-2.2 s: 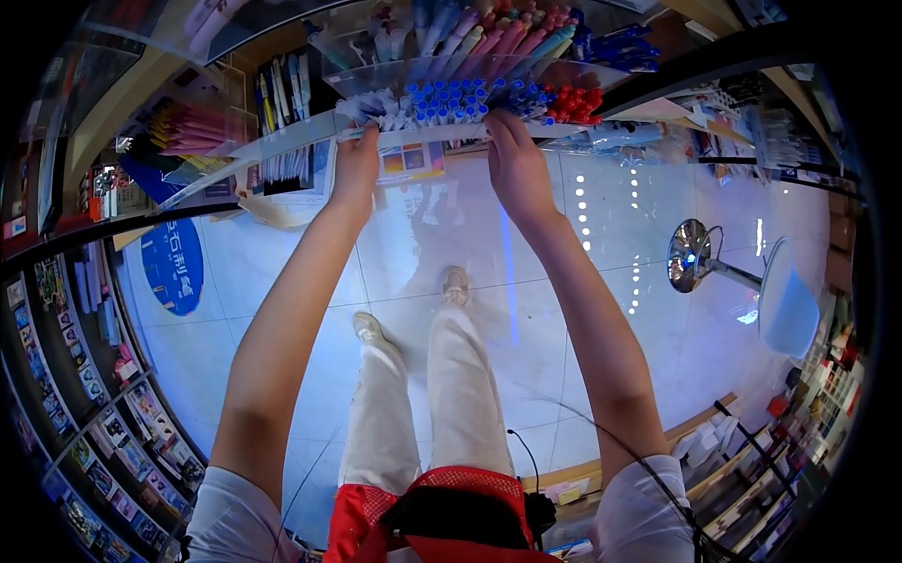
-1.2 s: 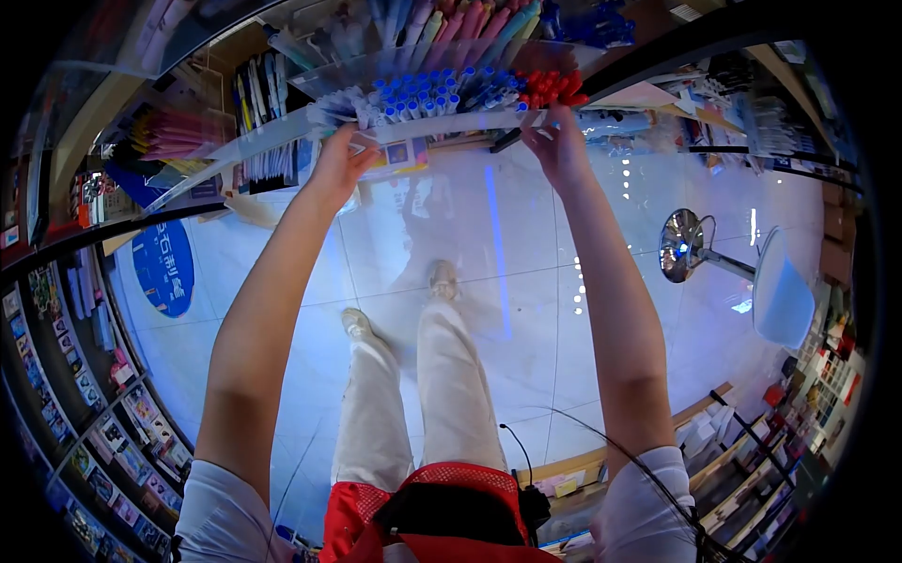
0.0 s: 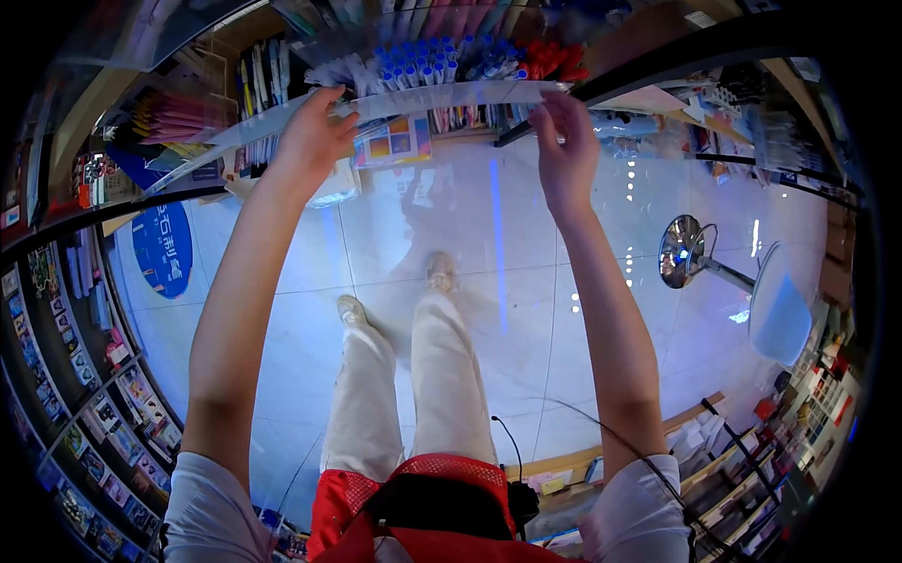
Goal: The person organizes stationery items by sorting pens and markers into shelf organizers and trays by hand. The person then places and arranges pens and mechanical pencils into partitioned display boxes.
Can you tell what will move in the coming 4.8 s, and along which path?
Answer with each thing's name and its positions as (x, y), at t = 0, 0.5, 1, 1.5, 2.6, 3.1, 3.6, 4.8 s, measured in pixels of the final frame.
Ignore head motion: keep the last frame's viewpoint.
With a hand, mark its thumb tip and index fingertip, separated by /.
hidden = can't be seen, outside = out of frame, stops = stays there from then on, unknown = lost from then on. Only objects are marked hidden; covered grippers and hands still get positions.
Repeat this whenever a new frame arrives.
bunch of blue pens: (493, 59) (480, 48) (464, 49) (489, 67) (305, 226) (345, 266) (328, 270) (363, 251)
left hand: (338, 87)/(334, 92) (364, 145)/(340, 125) (405, 198)/(396, 160) (450, 163)/(446, 102) (383, 210)/(414, 193) (402, 269)/(406, 248) (380, 265)/(370, 276) (406, 244)/(418, 237)
right hand: (531, 109)/(540, 91) (480, 68)/(497, 61) (480, 55)/(492, 56) (562, 73)/(571, 71) (516, 57)/(518, 53) (454, 190)/(449, 176) (470, 54)/(484, 53) (509, 73)/(519, 63)

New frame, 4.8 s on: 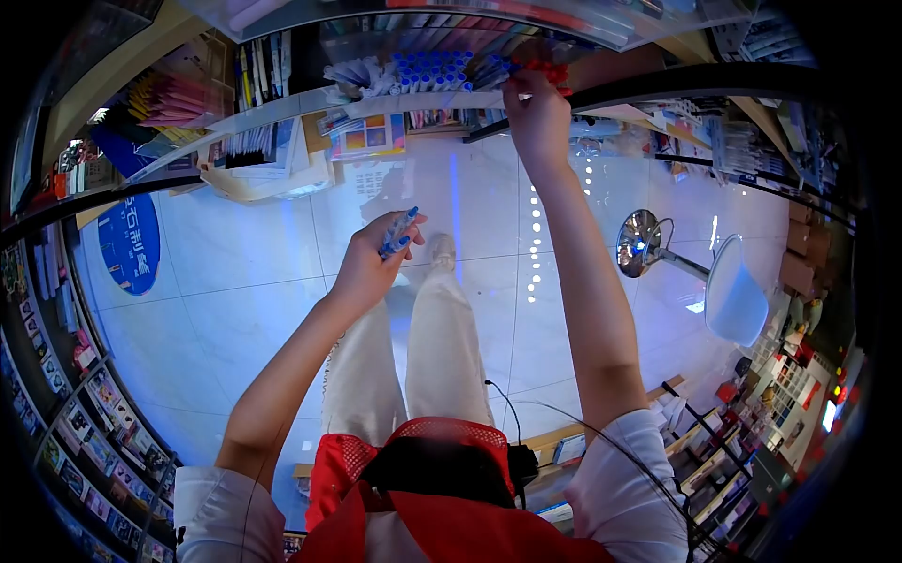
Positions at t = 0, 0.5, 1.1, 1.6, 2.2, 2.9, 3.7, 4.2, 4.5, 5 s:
bunch of blue pens: (399, 234) (406, 235) (400, 226) (445, 200) (541, 123) (547, 204) (560, 209) (547, 203) (551, 204) (554, 97)
translucent gray pen: hidden hidden hidden hidden hidden hidden (498, 69) (541, 70) hidden hidden
left hand: (414, 230)/(422, 225) (419, 231)/(427, 224) (426, 210)/(451, 214) (451, 236)/(451, 263) (404, 187)/(409, 174) (473, 79)/(484, 67) (490, 69)/(490, 52) (530, 66)/(543, 53) (509, 82)/(513, 69) (482, 76)/(487, 69)
right hand: (505, 87)/(514, 78) (486, 71)/(492, 67) (469, 147)/(444, 155) (439, 171)/(425, 185) (563, 97)/(550, 107) (554, 189)/(553, 192) (574, 191)/(569, 197) (563, 186)/(556, 191) (565, 188)/(560, 192) (551, 79)/(559, 80)

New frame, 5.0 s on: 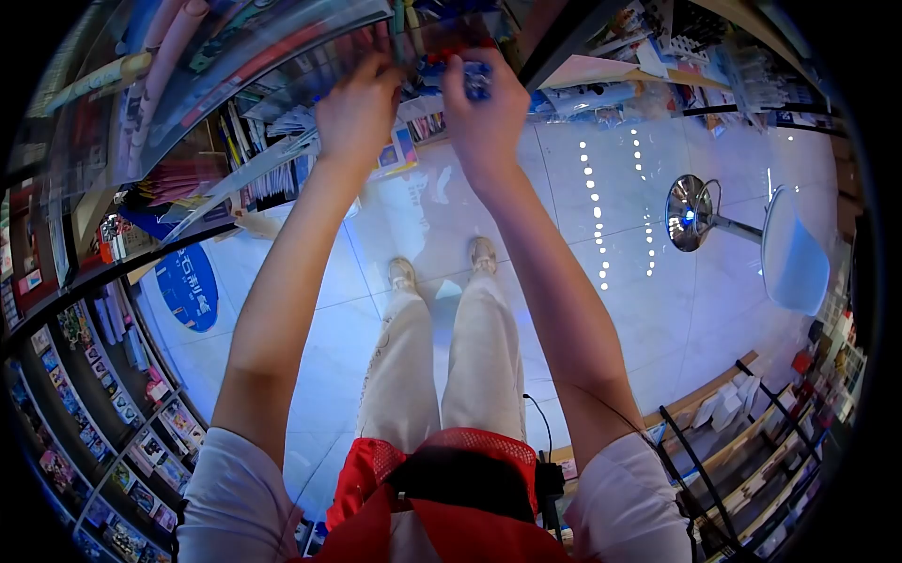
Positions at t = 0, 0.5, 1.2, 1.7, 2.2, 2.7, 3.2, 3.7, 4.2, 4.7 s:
bunch of blue pens: (468, 80) (429, 66) (413, 78) stops
translucent gray pen: hidden hidden hidden (359, 148) (380, 169) (382, 150) (333, 131) hidden hidden hidden
left hand: (396, 86)/(399, 77) (389, 92)/(390, 74) (402, 101)/(397, 75) (337, 107)/(344, 77) (362, 148)/(369, 120) (295, 160)/(271, 140) (301, 152)/(276, 128) (257, 133)/(231, 108) (268, 120)/(226, 87) (266, 119)/(242, 86)
right hand: (448, 64)/(459, 61) (413, 59)/(430, 52) (442, 96)/(436, 62) (452, 87)/(483, 43) (376, 180)/(382, 164) (389, 137)/(385, 131) (336, 128)/(342, 108) (234, 88)/(248, 79) (257, 129)/(232, 101) (425, 137)/(464, 104)

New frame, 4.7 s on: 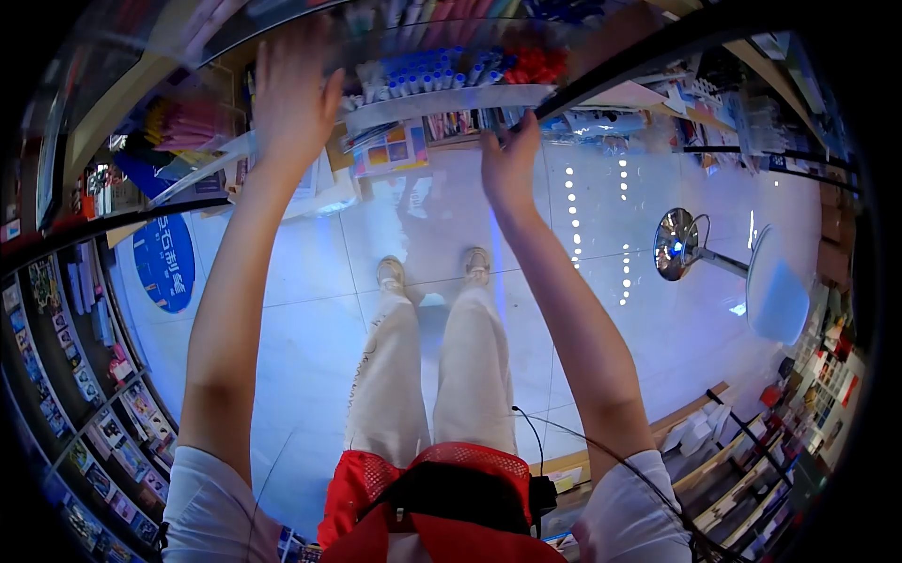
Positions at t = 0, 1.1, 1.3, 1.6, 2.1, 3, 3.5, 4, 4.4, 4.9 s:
pink cardboard pencil display box: (620, 96) (620, 96) (620, 96) (620, 96) (620, 96) (620, 96) (620, 96) (620, 96) (620, 96) (621, 72)
white pen with silver top: hidden hidden hidden hidden (735, 151) (675, 91) (678, 90) (715, 84) (728, 120) (660, 127)
left hand: (330, 66)/(322, 21) (370, 41)/(336, 31) (384, 92)/(354, 71) (518, 201)/(518, 159) (691, 94)/(690, 77) (667, 72)/(669, 64) (683, 82)/(687, 76) (681, 67)/(683, 59) (677, 70)/(678, 64) (649, 83)/(649, 75)
right hand: (480, 127)/(521, 103) (476, 121)/(498, 90) (581, 149)/(592, 128) (611, 92)/(600, 76) (732, 142)/(734, 138) (674, 95)/(676, 89) (677, 96)/(679, 88) (721, 81)/(724, 82) (722, 117)/(724, 116) (652, 93)/(649, 102)

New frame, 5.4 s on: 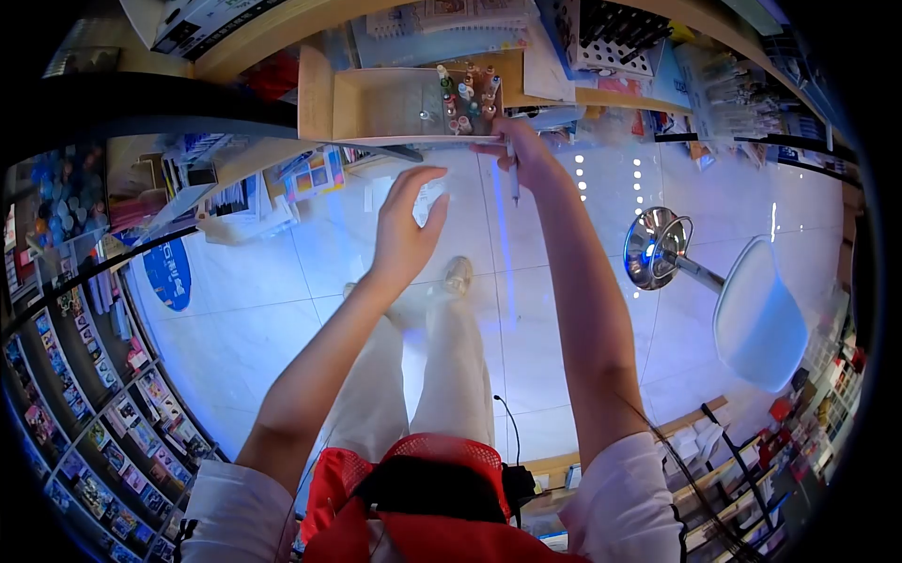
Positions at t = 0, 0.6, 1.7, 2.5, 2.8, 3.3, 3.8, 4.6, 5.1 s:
pink cardboard pencil display box: (413, 104) (468, 286) (132, 502) (191, 512) (168, 517) (164, 518) (173, 514) (180, 491) (165, 442)
white pen with silver top: (513, 169) (512, 458) outside hidden hidden outside outside hidden outside
left hand: (448, 204)/(436, 165) (474, 345)/(441, 277) (128, 461)/(159, 451) (199, 529)/(160, 450) (168, 537)/(144, 462) (151, 524)/(135, 462) (152, 503)/(190, 492) (155, 477)/(198, 476) (152, 448)/(183, 436)
right hand: (490, 125)/(487, 125) (517, 394)/(528, 372) outside unknown

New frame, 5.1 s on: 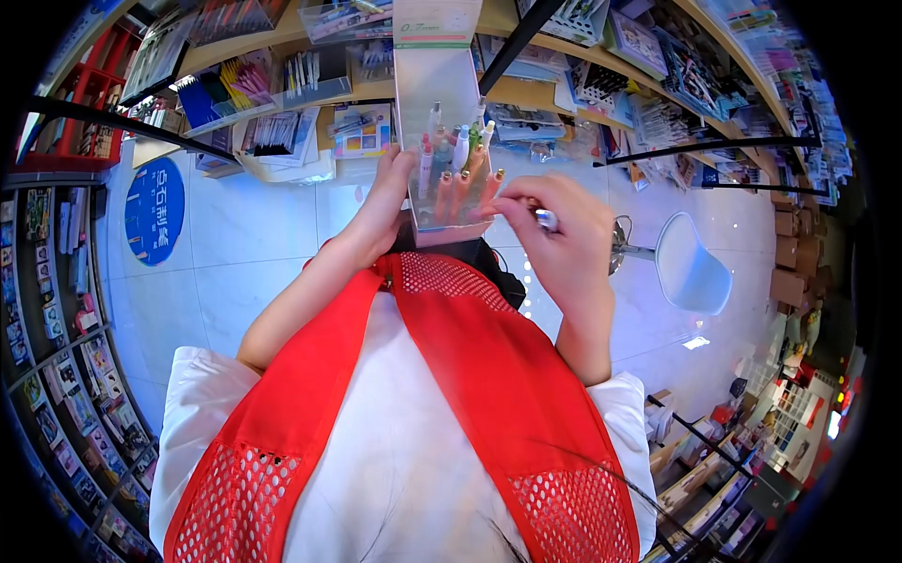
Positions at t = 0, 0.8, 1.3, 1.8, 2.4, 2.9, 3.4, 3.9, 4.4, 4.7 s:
pink cardboard pencil display box: (440, 138) (461, 141) (459, 147) (459, 143) (459, 145) (475, 150) (458, 140) (465, 143) (474, 147) (476, 147)
white pen with silver top: (544, 218) (525, 172) (651, 258) (519, 237) (586, 205) (516, 199) (673, 317) (630, 247) (586, 192) (567, 185)
white mechanical pencil: (478, 118) (478, 118) (478, 118) (478, 118) (478, 118) (478, 118) (478, 118) (478, 118) (478, 118) (512, 173)
pink mechanical pencil: hidden (493, 177) (546, 190) (456, 224) hidden hidden hidden hidden hidden hidden
pink mechanical pencil: hidden hidden hidden hidden hidden (463, 200) (576, 245) (485, 208) (503, 222) (503, 222)
left hand: (401, 149)/(432, 154) (433, 154)/(429, 150) (431, 161)/(411, 154) (433, 160)/(411, 152) (429, 158)/(423, 155) (441, 178)/(417, 147) (424, 156)/(428, 145) (419, 157)/(416, 136) (434, 163)/(419, 136) (435, 166)/(425, 140)
right hand: (500, 206)/(508, 190) (500, 174)/(506, 159) (590, 199)/(597, 179) (479, 223)/(467, 202) (545, 170)/(548, 152) (489, 195)/(487, 180) (624, 264)/(639, 243) (508, 218)/(494, 203) (547, 173)/(555, 150) (525, 170)/(534, 151)

